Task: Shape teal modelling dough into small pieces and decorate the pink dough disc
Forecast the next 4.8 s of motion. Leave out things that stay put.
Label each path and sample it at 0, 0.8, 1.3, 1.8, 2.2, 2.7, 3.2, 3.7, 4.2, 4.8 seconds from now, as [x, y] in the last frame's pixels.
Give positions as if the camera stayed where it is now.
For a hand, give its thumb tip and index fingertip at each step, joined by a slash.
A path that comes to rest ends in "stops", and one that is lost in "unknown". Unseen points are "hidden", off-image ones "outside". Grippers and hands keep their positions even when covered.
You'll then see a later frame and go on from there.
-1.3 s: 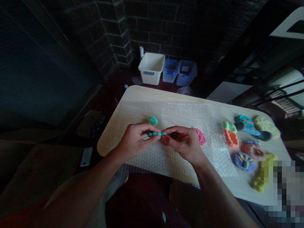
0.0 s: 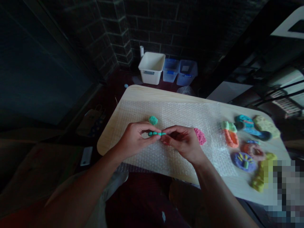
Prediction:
chain of teal dough beads: [156, 134] [158, 133] [157, 135] [152, 145] [153, 150] stops
teal dough lump: [153, 120] [153, 120] [153, 120] [153, 121] [152, 119] [156, 123] [161, 132] [163, 135] [165, 132] [162, 134]
left hand: [159, 136]/[161, 133] [158, 136]/[160, 132] [147, 120]/[148, 116] [152, 123]/[157, 115] [155, 122]/[153, 118] [156, 120]/[157, 124] [162, 124]/[162, 136] [166, 128]/[163, 138] [168, 133]/[167, 137] [164, 127]/[161, 135]
right hand: [162, 139]/[161, 135] [164, 137]/[164, 134] [162, 139]/[163, 138] [160, 148]/[158, 148] [162, 150]/[159, 147] [165, 135]/[163, 131] [163, 138]/[162, 129] [164, 137]/[163, 135] [167, 134]/[166, 134] [163, 138]/[162, 134]

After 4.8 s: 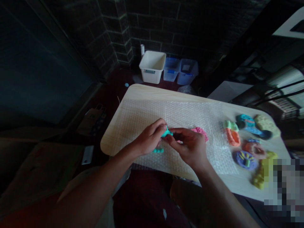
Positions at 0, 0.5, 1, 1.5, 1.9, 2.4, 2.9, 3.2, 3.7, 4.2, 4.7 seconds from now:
teal dough lump: [166, 132] [164, 129] [145, 116] [156, 125] hidden hidden hidden hidden hidden hidden hidden
small teal dough ball: hidden [172, 135] hidden hidden hidden hidden [172, 131] [169, 127] [169, 130] [169, 133] [170, 129]
left hand: [168, 126]/[165, 133] [170, 129]/[165, 135] [151, 118]/[150, 119] [159, 129]/[159, 124] [159, 119]/[158, 122] [169, 126]/[170, 127] [174, 130]/[175, 134] [172, 129]/[170, 128] [174, 131]/[175, 137] [169, 123]/[172, 137] [172, 125]/[174, 136]
right hand: [167, 137]/[166, 133] [166, 138]/[166, 135] [184, 126]/[186, 125] [175, 129]/[178, 133] [178, 124]/[172, 126] [167, 134]/[166, 126] [172, 132]/[170, 130] [171, 137]/[164, 124] [169, 135]/[171, 135] [167, 135]/[164, 132] [170, 134]/[166, 125]

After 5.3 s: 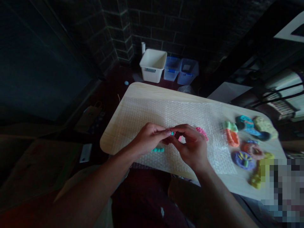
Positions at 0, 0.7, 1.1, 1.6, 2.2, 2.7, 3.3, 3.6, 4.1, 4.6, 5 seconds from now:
chain of teal dough beads: [158, 150] [158, 150] [158, 150] [157, 150] [158, 145] [158, 143] [157, 142] stops
small teal dough ball: [172, 134] [169, 130] [183, 125] hidden hidden [186, 125] [181, 130] [178, 132] hidden hidden hidden
left hand: [175, 133]/[176, 139] [174, 127]/[174, 133] [159, 116]/[159, 114] [158, 150]/[158, 150] [160, 148]/[161, 146] [161, 145]/[164, 142] [160, 144]/[162, 141] stops
right hand: [170, 135]/[169, 131] [170, 135]/[167, 126] [181, 127]/[178, 122] [181, 128]/[184, 132] [192, 121]/[189, 129] [187, 121]/[179, 123] [175, 129]/[174, 128] [173, 135]/[174, 133] [177, 129]/[173, 135] [177, 128]/[173, 130] [171, 132]/[167, 130]

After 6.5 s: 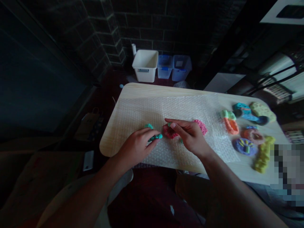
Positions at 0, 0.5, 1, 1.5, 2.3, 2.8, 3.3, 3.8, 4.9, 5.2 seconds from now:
chain of teal dough beads: [155, 137] [155, 138] [152, 134] [149, 133] [147, 130] [149, 130] [151, 131] stops
small teal dough ball: [170, 125] [169, 127] [169, 129] [169, 131] [164, 130] [163, 129] [162, 131] stops
left hand: [158, 138]/[161, 136] [158, 138]/[161, 136] [154, 136]/[158, 136] [155, 134]/[156, 129] [153, 131]/[154, 128] [155, 132]/[157, 130] [156, 134]/[158, 131] [157, 135]/[160, 131] [159, 135]/[159, 128] [159, 134]/[160, 131]
right hand: [170, 124]/[164, 121] [172, 123]/[175, 127] [169, 123]/[169, 134] [162, 135]/[165, 133] [162, 134]/[161, 130] [163, 132]/[160, 126] [161, 136]/[160, 131] [161, 136]/[160, 132] [162, 136]/[160, 131] [161, 137]/[161, 134]

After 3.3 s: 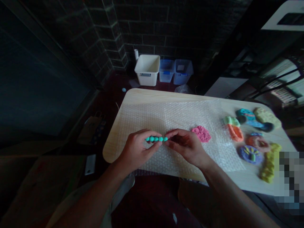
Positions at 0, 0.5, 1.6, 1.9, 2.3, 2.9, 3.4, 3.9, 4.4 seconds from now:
chain of teal dough beads: [155, 139] [155, 140] [155, 140] [155, 140] [151, 136] [151, 135] [151, 136] [154, 132] [157, 130]
small teal dough ball: [165, 139] [165, 140] [166, 140] [167, 140] [175, 135] [175, 137] [175, 136] [180, 132] [186, 127]
left hand: [160, 141]/[161, 138] [161, 143]/[163, 139] [163, 143]/[163, 136] [163, 143]/[164, 139] [159, 137]/[159, 135] [159, 137]/[159, 135] [160, 137]/[159, 134] [164, 134]/[161, 130] [166, 131]/[165, 129]
right hand: [165, 144]/[164, 139] [164, 144]/[163, 140] [165, 145]/[164, 140] [165, 146]/[165, 142] [177, 132]/[173, 133] [174, 141]/[173, 136] [177, 129]/[169, 136] [182, 125]/[181, 125] [181, 126]/[180, 126]

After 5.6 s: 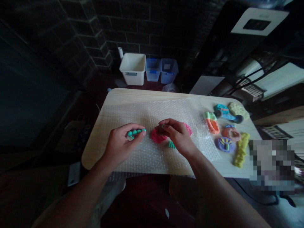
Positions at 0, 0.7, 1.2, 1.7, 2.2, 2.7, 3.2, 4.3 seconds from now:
small teal dough ball: hidden hidden [164, 128] [163, 127] [162, 129] [162, 127] [154, 131] [151, 133]
right hand: [161, 123]/[161, 125] [157, 127]/[159, 132] [162, 120]/[162, 133] [162, 120]/[161, 133] [161, 121]/[161, 132] [161, 121]/[157, 132] [155, 135]/[154, 131] [151, 138]/[151, 134]

